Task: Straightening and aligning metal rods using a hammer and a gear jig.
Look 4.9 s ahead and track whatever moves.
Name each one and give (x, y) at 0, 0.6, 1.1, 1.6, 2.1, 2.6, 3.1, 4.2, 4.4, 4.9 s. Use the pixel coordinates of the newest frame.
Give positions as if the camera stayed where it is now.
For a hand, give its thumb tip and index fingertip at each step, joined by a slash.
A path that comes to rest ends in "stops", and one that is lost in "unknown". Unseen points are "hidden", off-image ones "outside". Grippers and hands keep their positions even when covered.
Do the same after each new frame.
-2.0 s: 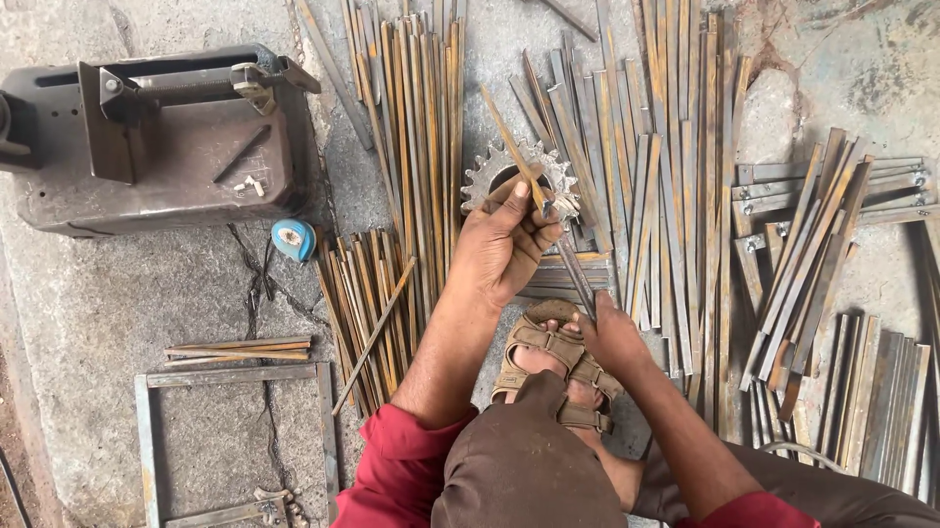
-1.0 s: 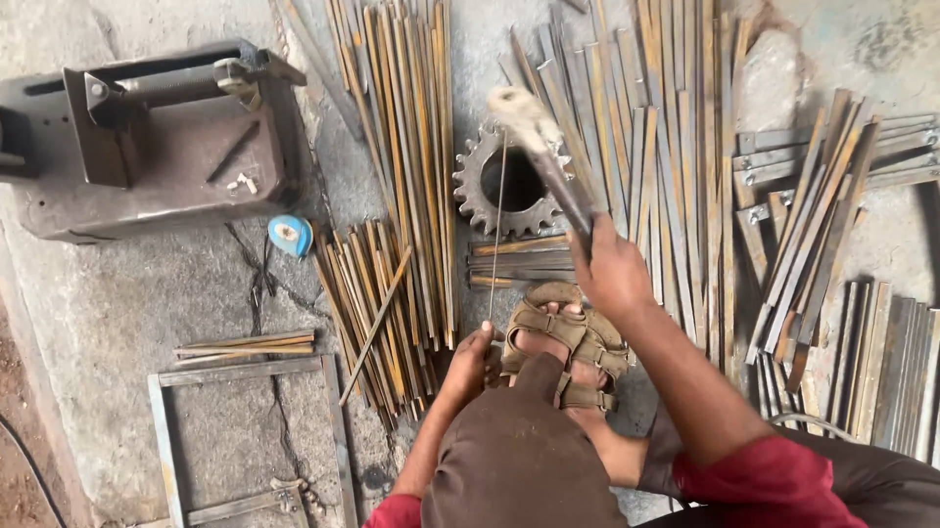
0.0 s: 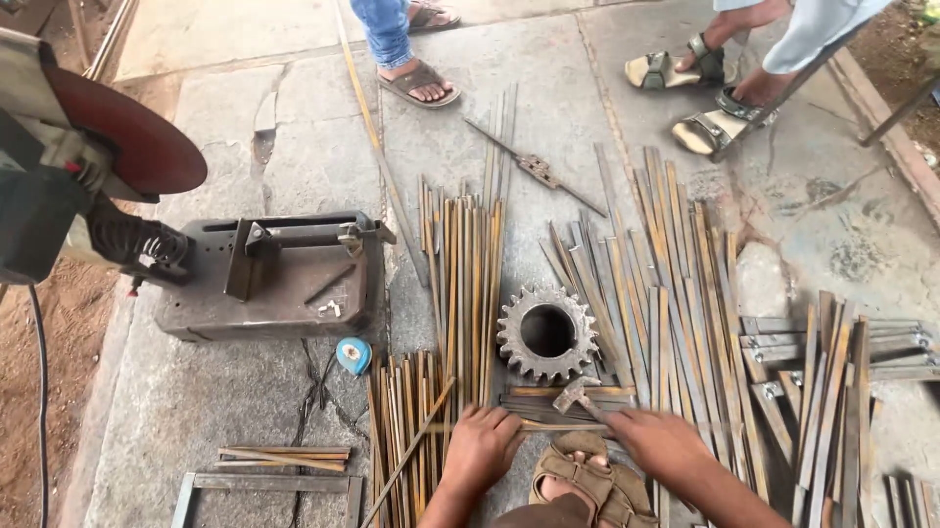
claw hammer with metal handle: (593, 411) (612, 407) (620, 433) (620, 440) (611, 455) (651, 440) (601, 342) (672, 443) stops
flat steel bar: (566, 427) (574, 353) (583, 303) (579, 303) (575, 302) (562, 330) (552, 399) (657, 347) (692, 441) hidden
left hand: (524, 431)/(516, 419) (585, 402)/(591, 404) (579, 315)/(598, 314) (574, 318)/(601, 314) (575, 323)/(591, 331) (563, 413)/(571, 418) (535, 489)/(532, 497) (640, 435)/(645, 430) (682, 512)/(681, 484) (610, 458)/(616, 460)
right hand: (612, 432)/(605, 401) (604, 393)/(596, 385) (647, 486)/(656, 460) (649, 485)/(653, 457) (606, 502)/(611, 489) (664, 512)/(671, 514) (621, 395)/(636, 382) (681, 485)/(687, 481) (710, 480)/(713, 475) (753, 466)/(754, 448)

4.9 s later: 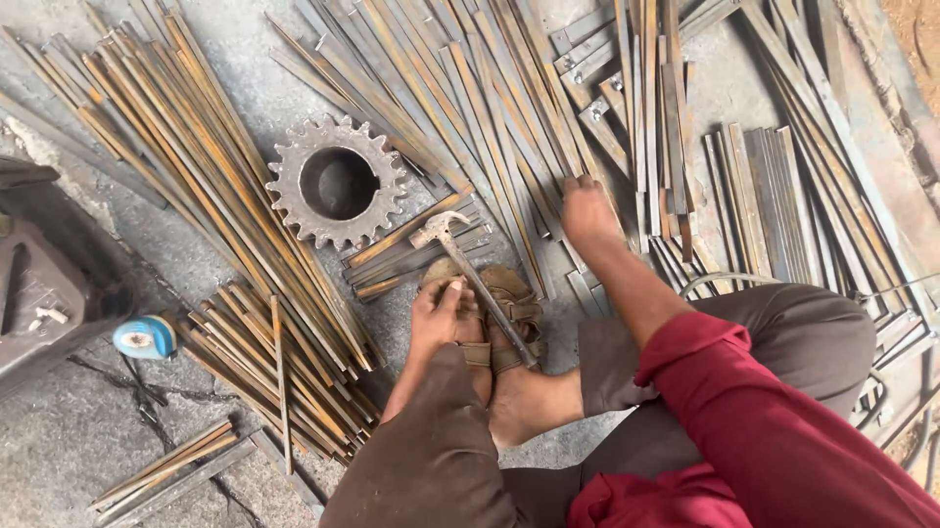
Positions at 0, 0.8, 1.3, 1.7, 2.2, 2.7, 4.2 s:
claw hammer with metal handle: (477, 286) (477, 286) (433, 300) (439, 253) (378, 259) (345, 194) (407, 290)
flat steel bar: (551, 132) (370, 245) (274, 198) (326, 208) (330, 219) (354, 253) (252, 193)
left hand: (455, 285)/(462, 280) (416, 299)/(418, 290) (293, 236)/(312, 197) (368, 317)/(365, 308) (361, 324)/(387, 324) (377, 350)/(394, 357) (267, 222)/(300, 201)
right hand: (575, 204)/(571, 187) (396, 268)/(385, 248) (475, 336)/(476, 299) (490, 311)/(498, 277) (435, 272)/(449, 253) (423, 231)/(440, 218) (461, 308)/(474, 285)

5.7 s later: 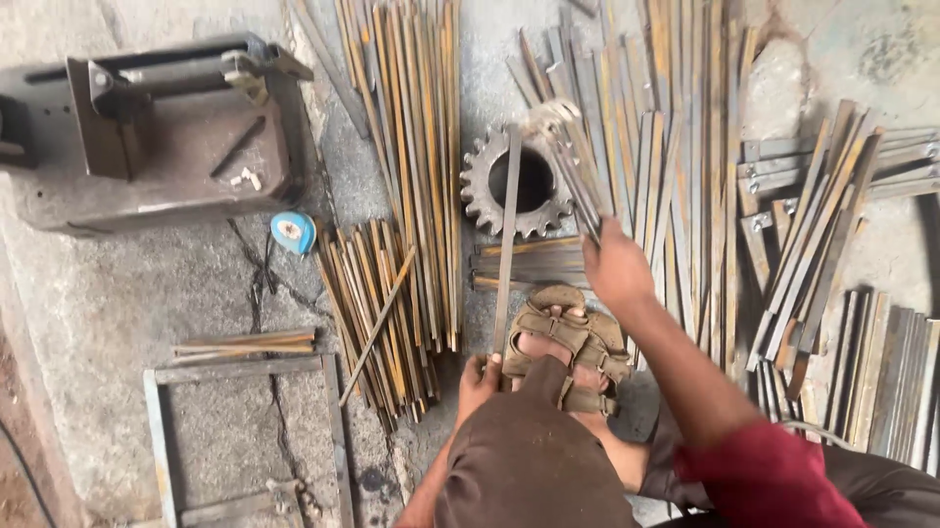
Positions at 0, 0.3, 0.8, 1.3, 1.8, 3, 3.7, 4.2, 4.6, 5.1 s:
claw hammer with metal handle: (577, 179) (584, 239) (575, 261) (578, 267) (577, 269) (564, 175) (560, 192) (594, 320) stops
flat steel bar: (507, 246) (505, 188) (534, 122) (534, 123) (526, 138) (505, 240) (499, 251) (540, 233) (553, 212) (549, 178)
left hand: (495, 353)/(493, 359) (513, 279)/(512, 261) (533, 155)/(551, 162) (534, 156)/(558, 156) (526, 162)/(560, 146) (499, 338)/(507, 335) (489, 345)/(477, 337) (471, 315)/(470, 312) (484, 258)/(474, 243) (574, 253)/(579, 248)
right hand: (588, 239)/(604, 228) (596, 287)/(616, 286) (588, 297)/(605, 293) (585, 297)/(605, 291) (582, 299)/(600, 294) (585, 224)/(601, 223) (585, 240)/(602, 236) (608, 309)/(620, 265) (583, 265)/(576, 256) (565, 207)/(550, 199)

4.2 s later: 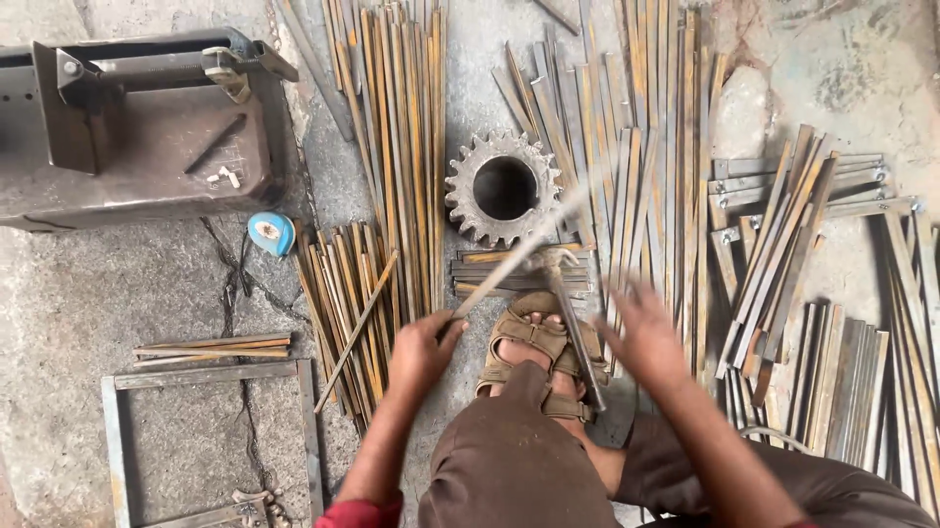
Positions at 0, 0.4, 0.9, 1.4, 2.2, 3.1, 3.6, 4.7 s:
claw hammer with metal handle: (574, 326) (574, 326) (574, 326) (581, 317) (574, 315) (602, 302) (557, 228) (573, 179)
flat steel bar: (526, 245) (538, 225) (535, 190) (526, 155) (522, 155) (499, 192) (504, 147) (508, 248)
left hand: (457, 325)/(456, 322) (473, 265)/(463, 251) (559, 263)/(564, 258) (528, 173)/(558, 176) (515, 178)/(561, 164) (488, 250)/(483, 260) (487, 255)/(484, 261) (493, 357)/(493, 366)
right hand: (591, 319)/(603, 276) (567, 276)/(560, 267) (551, 219)/(536, 212) (577, 329)/(595, 309) (562, 348)/(564, 340) (603, 366)/(612, 365) (565, 279)/(580, 273) (580, 222)/(598, 219)

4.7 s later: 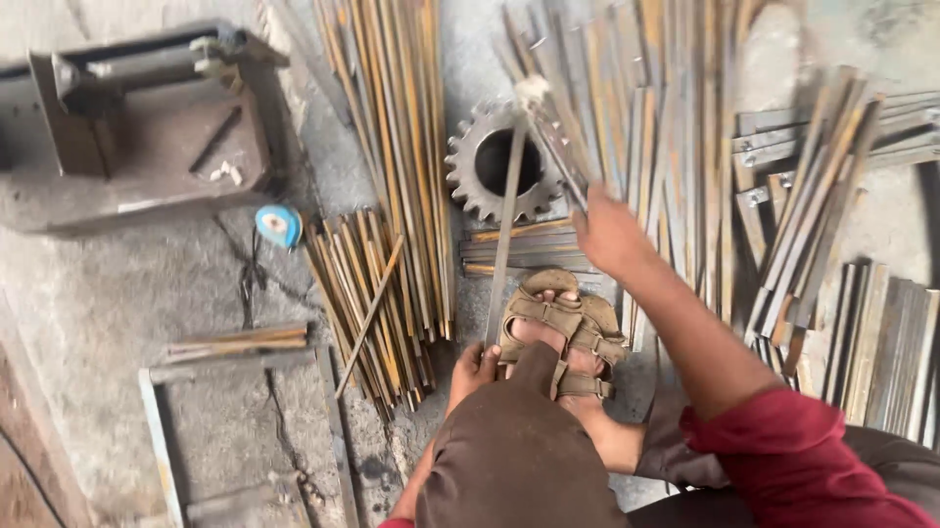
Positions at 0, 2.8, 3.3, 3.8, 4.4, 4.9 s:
claw hammer with metal handle: (562, 158) (544, 276) stops
small bunch of short rusty bars: hidden (814, 177) (814, 177) (793, 188) (838, 222) (836, 251)
right hand: (574, 204)/(593, 199) (775, 215)/(789, 205) (801, 202)/(806, 193) (761, 216)/(790, 209) (795, 220)/(803, 225) (793, 231)/(817, 230)

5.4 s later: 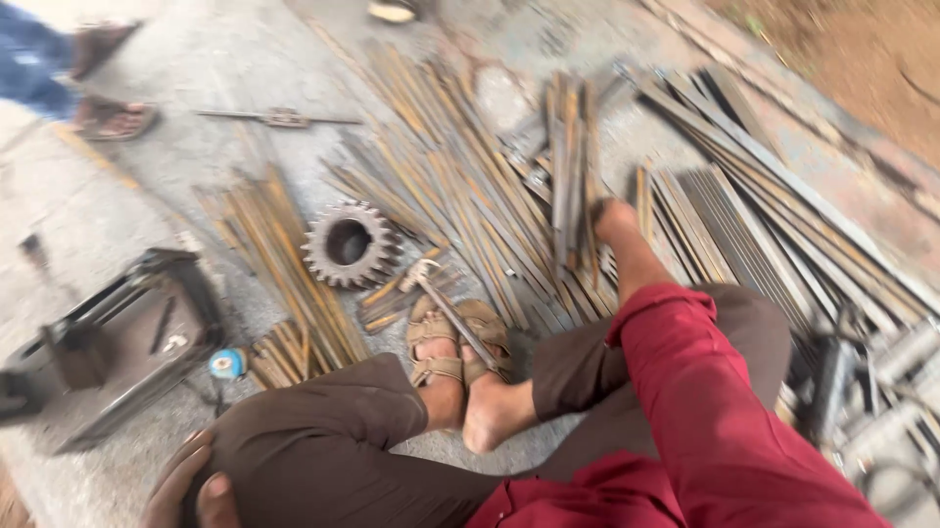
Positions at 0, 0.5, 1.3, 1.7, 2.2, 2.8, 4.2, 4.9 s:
claw hammer with metal handle: (454, 317) (454, 317) (454, 317) (454, 317) (469, 327) (487, 338) (433, 272) (505, 319)
rusty flat steel bar: (592, 169) (622, 164) (412, 276) (421, 313) (360, 298) (325, 246) (344, 241) (298, 248)
left hand: (248, 502)/(237, 479) outside outside (266, 513)/(266, 490) (392, 359)/(403, 351) (338, 263)/(348, 255) (386, 315)/(392, 324) (296, 264)/(329, 242)
right hand: (601, 224)/(607, 211) (622, 198)/(620, 202) (435, 316)/(441, 312) (449, 341)/(451, 339) (386, 322)/(382, 317) (480, 380)/(488, 372) (432, 319)/(443, 307) (508, 357)/(527, 354)

